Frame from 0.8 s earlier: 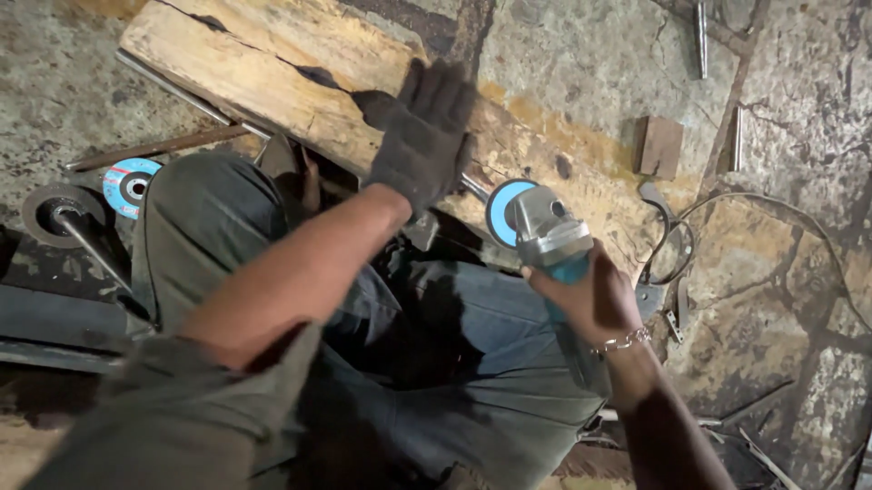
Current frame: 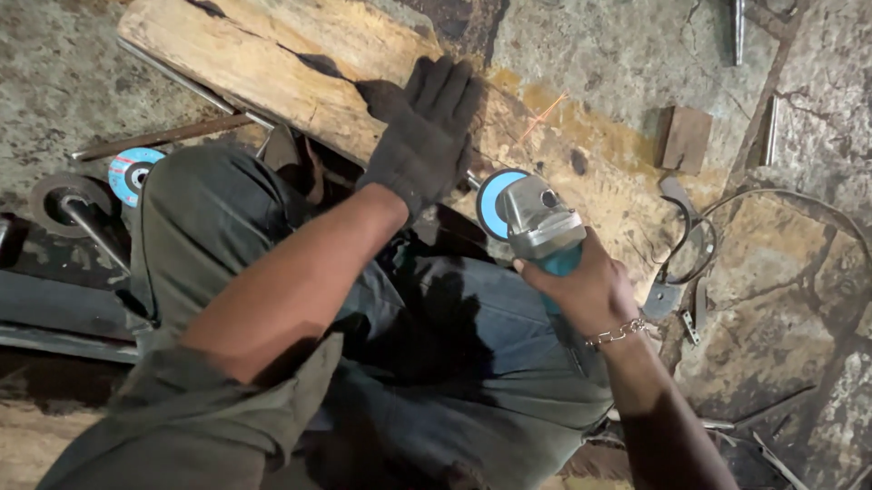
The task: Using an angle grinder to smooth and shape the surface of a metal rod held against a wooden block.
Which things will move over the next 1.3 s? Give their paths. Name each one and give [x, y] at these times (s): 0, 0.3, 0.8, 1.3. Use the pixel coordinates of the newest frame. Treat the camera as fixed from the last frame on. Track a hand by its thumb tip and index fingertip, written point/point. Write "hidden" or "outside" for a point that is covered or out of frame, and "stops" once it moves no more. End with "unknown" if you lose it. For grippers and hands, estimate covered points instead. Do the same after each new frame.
short shiny metal rod: [471, 178] [478, 165] [488, 171] [476, 195]
left hand: [467, 139]/[471, 74] [476, 126]/[491, 57] [485, 124]/[507, 71] [458, 171]/[484, 120]

